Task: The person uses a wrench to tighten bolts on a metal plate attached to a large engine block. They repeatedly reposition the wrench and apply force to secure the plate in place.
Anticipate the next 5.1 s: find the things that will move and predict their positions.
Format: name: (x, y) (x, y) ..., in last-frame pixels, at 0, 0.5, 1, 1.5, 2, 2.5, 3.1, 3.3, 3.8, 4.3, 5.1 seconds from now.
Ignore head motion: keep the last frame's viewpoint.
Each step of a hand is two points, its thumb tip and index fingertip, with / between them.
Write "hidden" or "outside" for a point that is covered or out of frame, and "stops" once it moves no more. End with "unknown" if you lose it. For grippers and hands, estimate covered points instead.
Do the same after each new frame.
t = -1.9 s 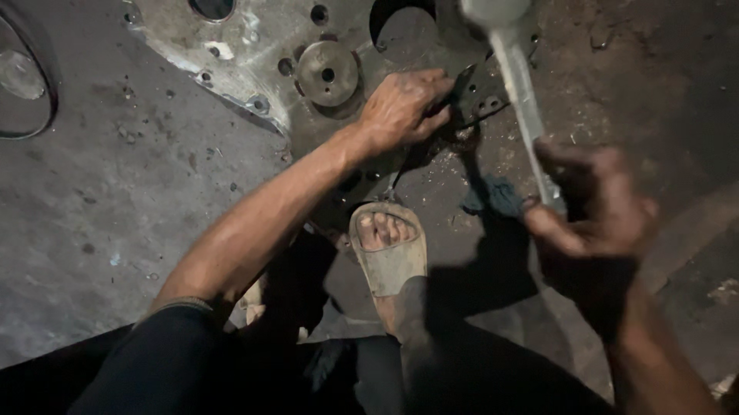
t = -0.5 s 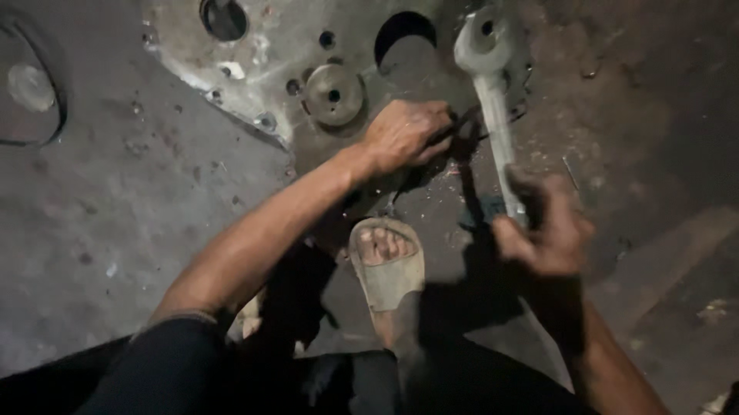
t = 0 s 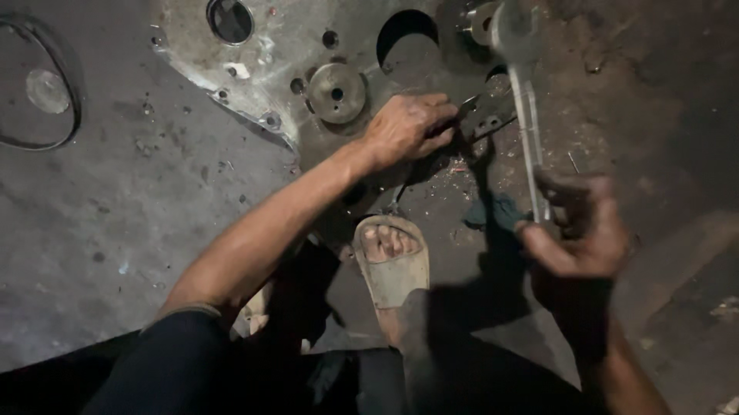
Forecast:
large silver open-end wrench: (529, 129) (558, 139) (559, 141) (619, 141) (635, 144) (529, 148) (553, 151) (536, 147) (549, 136) (509, 131) (502, 138)
flat dark metal blade: (464, 108) (459, 118) (461, 110) (463, 111) (466, 113) (460, 121) (428, 103) (429, 113) (427, 122) (431, 125) (433, 131)
left hand: (447, 135)/(450, 111) (442, 140)/(444, 121) (439, 133)/(447, 112) (446, 133)/(450, 112) (446, 133)/(451, 113) (444, 144)/(448, 124) (424, 132)/(431, 114) (423, 138)/(429, 119) (421, 141)/(422, 125) (420, 142)/(423, 124) (423, 152)/(424, 135)
right hand: (540, 216)/(557, 197) (535, 228)/(546, 214) (510, 224)/(533, 202) (538, 226)/(575, 202) (526, 226)/(552, 203) (501, 223)/(527, 205) (542, 223)/(564, 211) (527, 223)/(549, 208) (542, 221)/(573, 193) (520, 224)/(548, 199) (506, 229)/(525, 205)

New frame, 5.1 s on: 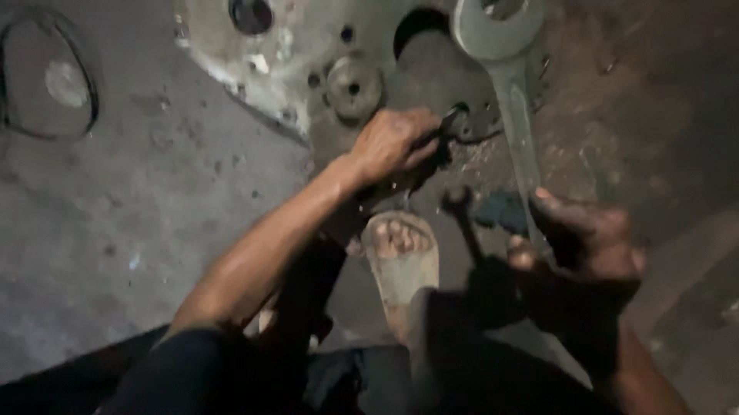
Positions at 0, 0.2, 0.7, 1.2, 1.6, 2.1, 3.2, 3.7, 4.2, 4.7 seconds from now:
large silver open-end wrench: (520, 133) (504, 145) (474, 168) (495, 141) (470, 155) (474, 156) (505, 128) (529, 158) (533, 155) (523, 156)
flat dark metal blade: (443, 124) (439, 126) (430, 134) (443, 130) (432, 124) (435, 128) (428, 135) (422, 117) (440, 102) (434, 111)
left hand: (433, 146)/(434, 129) (432, 143)/(434, 121) (428, 143)/(433, 124) (431, 145)/(427, 129) (431, 138)/(422, 126) (432, 142)/(427, 127) (430, 151)/(429, 130) (426, 143)/(429, 131) (436, 131)/(420, 91) (430, 127)/(431, 100)
right hand: (520, 227)/(541, 202) (517, 228)/(537, 206) (499, 227)/(500, 215) (485, 229)/(497, 204) (491, 220)/(503, 189) (496, 220)/(511, 184) (520, 218)/(539, 192) (552, 235)/(557, 212) (546, 230)/(560, 199) (515, 238)/(559, 186)

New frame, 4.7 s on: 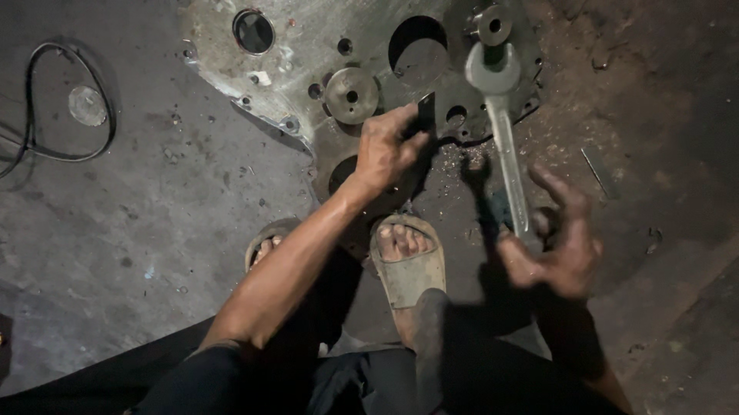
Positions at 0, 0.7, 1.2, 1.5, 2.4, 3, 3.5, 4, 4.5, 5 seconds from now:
large silver open-end wrench: (508, 156) (456, 169) (488, 169) (473, 155) (470, 164) (490, 162) (463, 174) (450, 162) (440, 198) (450, 199)
flat dark metal blade: (426, 116) (420, 149) (433, 133) (420, 124) (422, 140) (426, 135) (421, 139) (417, 142) (431, 140) (427, 143)
left hand: (422, 132)/(422, 107) (419, 151)/(424, 130) (422, 152)/(422, 131) (418, 142)/(420, 121) (421, 149)/(425, 120) (423, 148)/(427, 123) (423, 145)/(422, 127) (419, 157)/(421, 135) (426, 144)/(425, 121) (417, 156)/(423, 125)
right hand: (506, 235)/(544, 183) (479, 231)/(471, 188) (476, 243)/(474, 204) (490, 239)/(499, 202) (491, 230)/(498, 214) (497, 245)/(503, 214) (488, 237)/(495, 210) (469, 233)/(488, 200) (478, 252)/(476, 224) (480, 259)/(488, 241)

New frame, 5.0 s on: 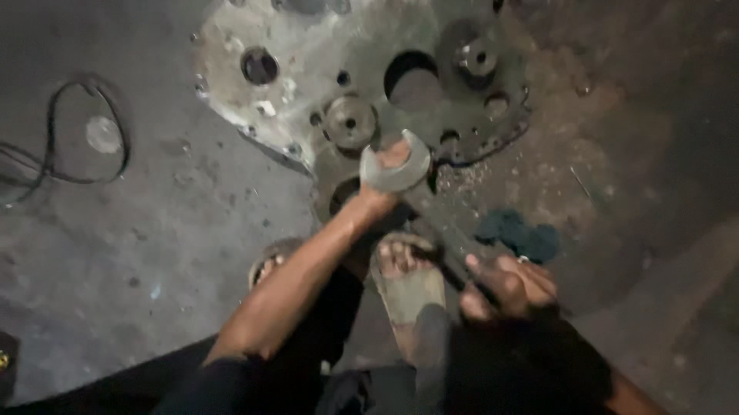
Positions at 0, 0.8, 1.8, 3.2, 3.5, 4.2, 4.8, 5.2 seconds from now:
large silver open-end wrench: (441, 225) (445, 195) (441, 210) (619, 310) (617, 305) (460, 199) (421, 205) (376, 174)
flat dark metal blade: (421, 176) (416, 180) (407, 185) (114, 89) hidden hidden (330, 127) (319, 139)
large metal engine plate with holes: (371, 84) (371, 84) (371, 84) (349, 71) (344, 79) (325, 111) (336, 106) (336, 106)
left hand: (412, 188)/(416, 159) (409, 181)/(402, 173) (414, 183)/(415, 172) (148, 49)/(153, 48) unknown
right hand: (472, 281)/(478, 263) (464, 260)/(470, 233) (467, 267)/(479, 238) (606, 362)/(619, 325) (596, 361)/(611, 323) (474, 271)/(479, 216) (433, 266)/(436, 214) (406, 240)/(397, 191)

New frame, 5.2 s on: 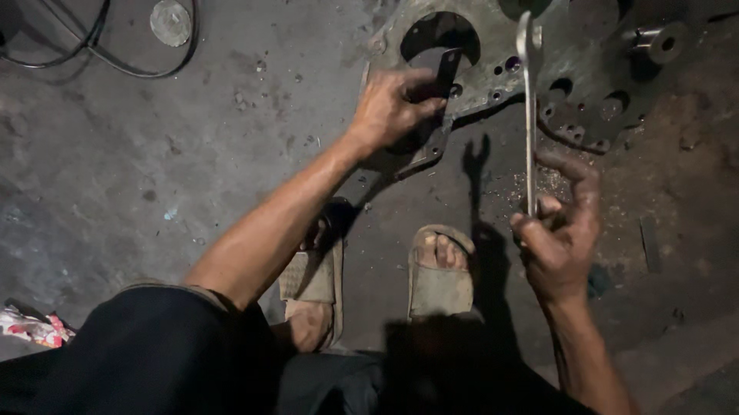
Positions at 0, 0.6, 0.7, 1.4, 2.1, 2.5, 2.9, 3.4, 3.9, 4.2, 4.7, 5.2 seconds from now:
large silver open-end wrench: (531, 133) (484, 102) (470, 102) (490, 106) (477, 132) (462, 135) (478, 129) (461, 133) (456, 139) (461, 136) (473, 131) (524, 144)
flat dark metal blade: (446, 76) (445, 87) (443, 92) (448, 96) (445, 123) (427, 113) (445, 117) (433, 113) (430, 116) (434, 120) (441, 116) (414, 47)
left hand: (438, 104)/(435, 74) (431, 108)/(431, 84) (432, 109)/(431, 81) (426, 108)/(433, 99) (429, 130)/(438, 102) (417, 126)/(431, 96) (427, 120)/(440, 98) (418, 121)/(437, 90) (413, 129)/(423, 99) (414, 126)/(437, 98) (426, 129)/(437, 104) (432, 91)/(426, 92)
right hand: (528, 215)/(548, 160) (491, 172)/(491, 126) (492, 172)/(496, 126) (523, 185)/(526, 139) (478, 210)/(489, 171) (489, 203)/(492, 166) (481, 204)/(478, 190) (484, 202)/(488, 165) (474, 209)/(479, 172) (476, 206)/(483, 172) (477, 210)/(484, 173) (511, 200)/(526, 150)

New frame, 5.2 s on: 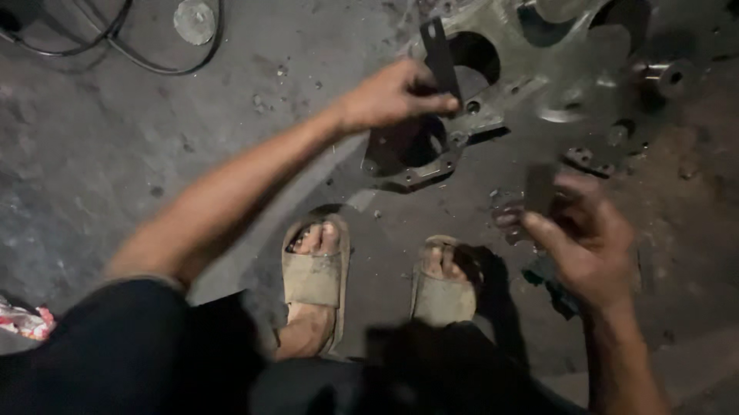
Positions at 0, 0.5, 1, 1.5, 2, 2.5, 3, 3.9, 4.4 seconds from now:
large silver open-end wrench: (545, 167) (513, 133) (474, 118) (449, 129) (448, 139) (460, 123) (473, 127) (447, 123) (452, 160)
flat dark metal blade: (440, 63) (252, 96) (337, 167) (329, 161) (335, 167) (337, 158) (339, 156) (341, 163) (342, 153)
left hand: (455, 108)/(446, 107) (264, 153)/(255, 133) (350, 179)/(360, 195) (341, 169)/(351, 181) (344, 168)/(347, 178) (348, 162)/(351, 180) (350, 175)/(355, 186) (335, 197)/(354, 173) (332, 196)/(355, 173)
right hand: (527, 220)/(547, 173) (517, 164)/(525, 142) (468, 129)/(468, 115) (459, 139)/(454, 123) (460, 151)/(461, 141) (460, 147)/(458, 140) (456, 149)/(451, 139) (464, 139)/(463, 136) (463, 166)/(456, 159)

